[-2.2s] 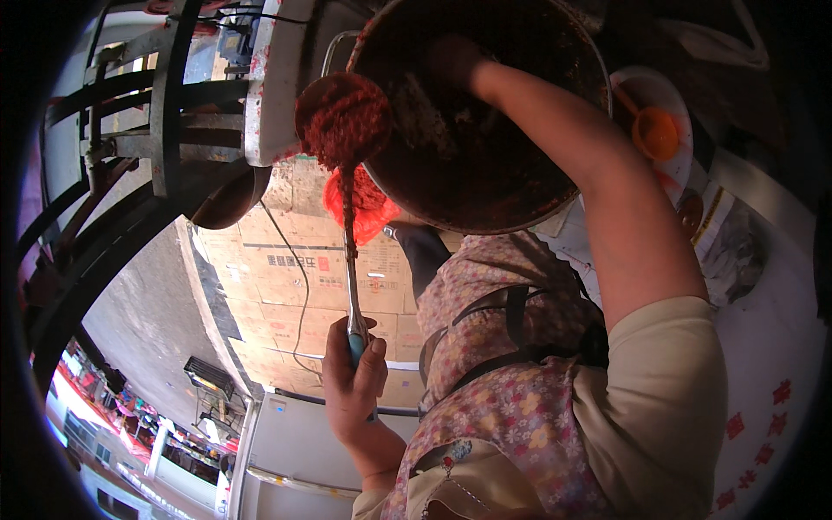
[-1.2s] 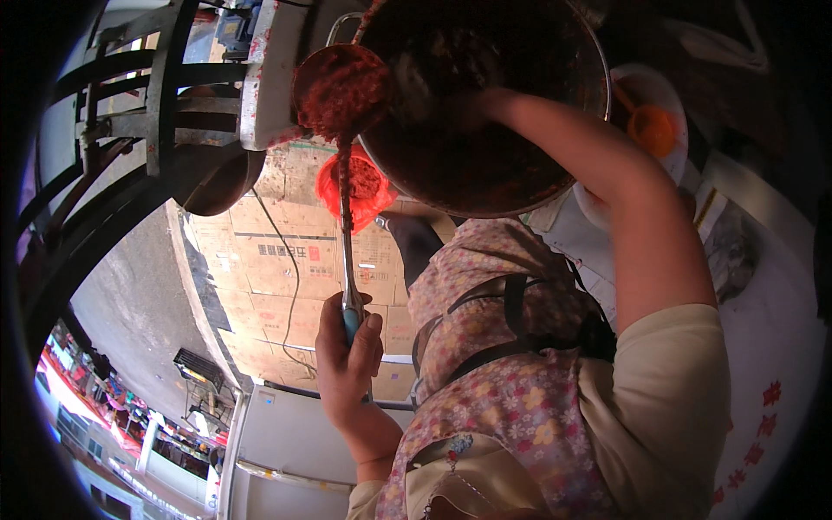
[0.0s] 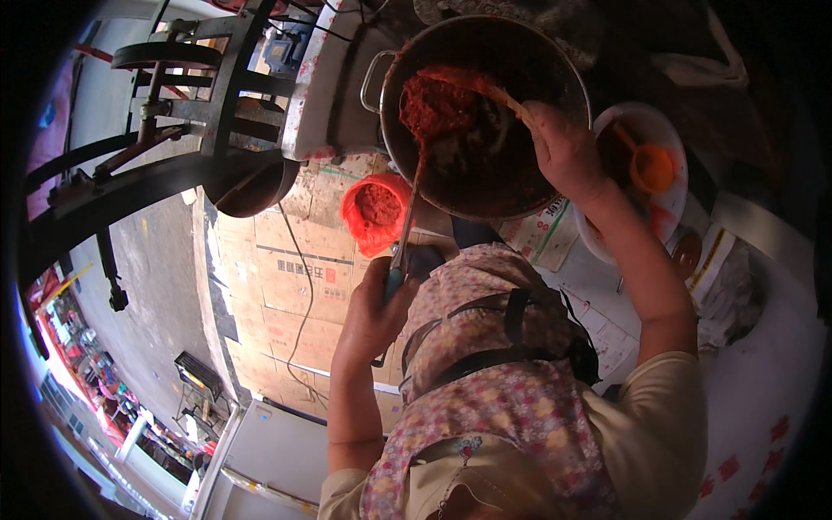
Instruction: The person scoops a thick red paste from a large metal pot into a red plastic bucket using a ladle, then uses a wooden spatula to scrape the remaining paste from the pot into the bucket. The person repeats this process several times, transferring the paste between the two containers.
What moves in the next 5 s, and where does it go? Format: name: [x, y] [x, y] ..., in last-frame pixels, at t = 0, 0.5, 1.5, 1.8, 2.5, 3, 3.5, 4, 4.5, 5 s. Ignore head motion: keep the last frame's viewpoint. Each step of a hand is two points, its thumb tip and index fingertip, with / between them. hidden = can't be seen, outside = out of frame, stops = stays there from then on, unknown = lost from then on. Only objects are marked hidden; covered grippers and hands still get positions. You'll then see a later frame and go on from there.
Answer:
long metal ladle with blue grip: [415, 192] [358, 255] [348, 263] [333, 252] [400, 209] [398, 197] [427, 199] [430, 195] [424, 192] [421, 186]
wooden spatula: [486, 88] [477, 131] [535, 100] [541, 60] [519, 71] [505, 78] hidden hidden hidden hidden
left hand: [410, 283]/[400, 269] [368, 337]/[369, 325] [361, 290]/[361, 295] [354, 308]/[358, 303] [399, 309]/[403, 300] [400, 296]/[404, 287] [430, 286]/[423, 276] [438, 271]/[428, 264] [436, 267]/[428, 260] [433, 261]/[426, 255]
right hand: [532, 127]/[526, 105] [506, 186]/[493, 185] [557, 134]/[555, 133] [576, 77]/[579, 78] [556, 141]/[561, 140] [526, 101]/[527, 99] [536, 93]/[539, 94] [534, 123]/[537, 122] [531, 133]/[528, 124] [534, 139]/[534, 134]

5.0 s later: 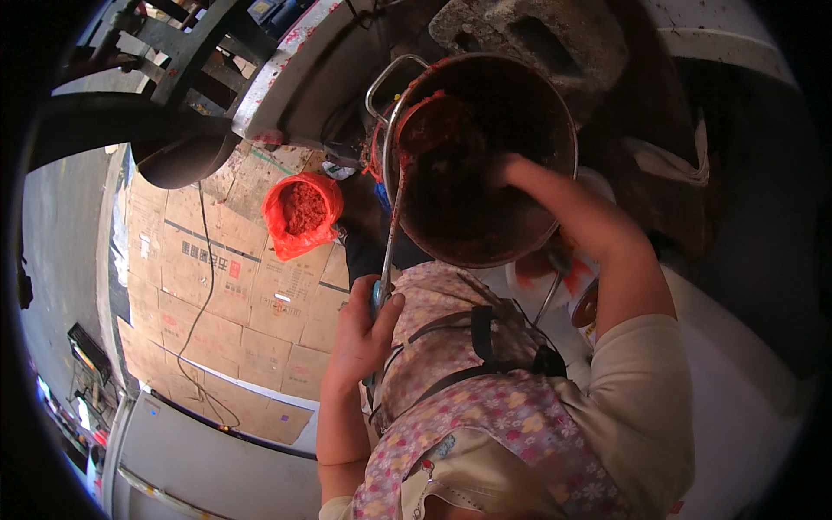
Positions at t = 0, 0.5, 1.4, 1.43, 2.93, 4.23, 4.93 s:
long metal ladle with blue grip: [397, 213] [396, 208] [400, 198] [400, 199] [432, 216] [411, 207] [407, 214]
wooden spatula: hidden hidden hidden hidden [494, 128] hidden [460, 210]
left hand: [398, 298]/[385, 288] [399, 293]/[387, 285] [407, 284]/[395, 276] [408, 285]/[395, 276] [411, 284]/[423, 289] [408, 277]/[414, 281] [403, 282]/[407, 283]
right hand: [489, 180]/[489, 175] [474, 163]/[472, 152] [483, 178]/[480, 174] [480, 178]/[476, 171] [531, 167]/[528, 152] [486, 194]/[478, 191] [469, 218]/[474, 221]

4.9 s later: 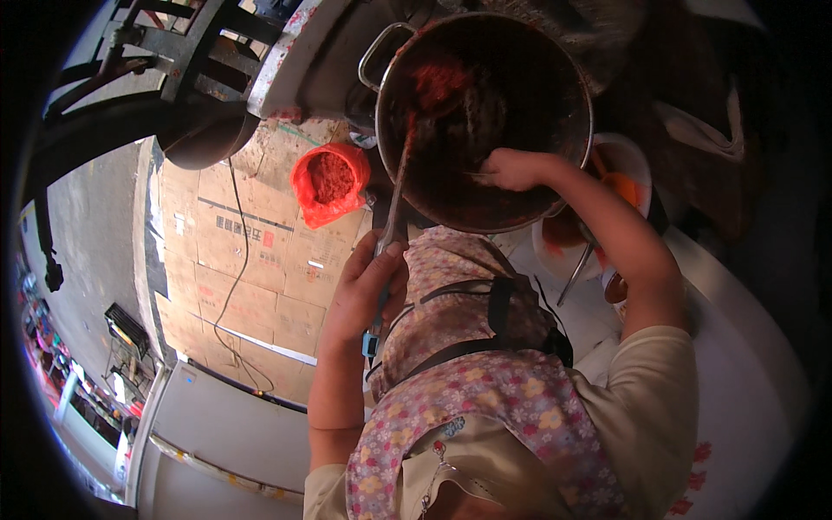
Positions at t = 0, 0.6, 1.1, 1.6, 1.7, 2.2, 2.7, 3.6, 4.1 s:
long metal ladle with blue grip: [400, 179] [409, 183] [409, 179] [398, 179] [397, 176] [398, 173] [403, 172] [412, 206] [310, 287]
wooden spatula: [476, 175] [544, 98] [546, 108] hidden hidden hidden hidden [525, 123] [385, 208]
left hand: [396, 246]/[403, 247] [396, 241]/[406, 245] [391, 245]/[400, 248] [377, 256]/[390, 261] [378, 258]/[389, 261] [382, 254]/[394, 256] [387, 249]/[398, 253] [393, 257]/[401, 267] [314, 344]/[324, 344]
right hand: [484, 183]/[491, 186] [570, 159]/[564, 137] [556, 142]/[548, 128] [500, 74]/[502, 81] [485, 76]/[478, 78] [478, 90]/[468, 95] [504, 76]/[493, 73] [530, 185]/[531, 167] [407, 256]/[396, 259]

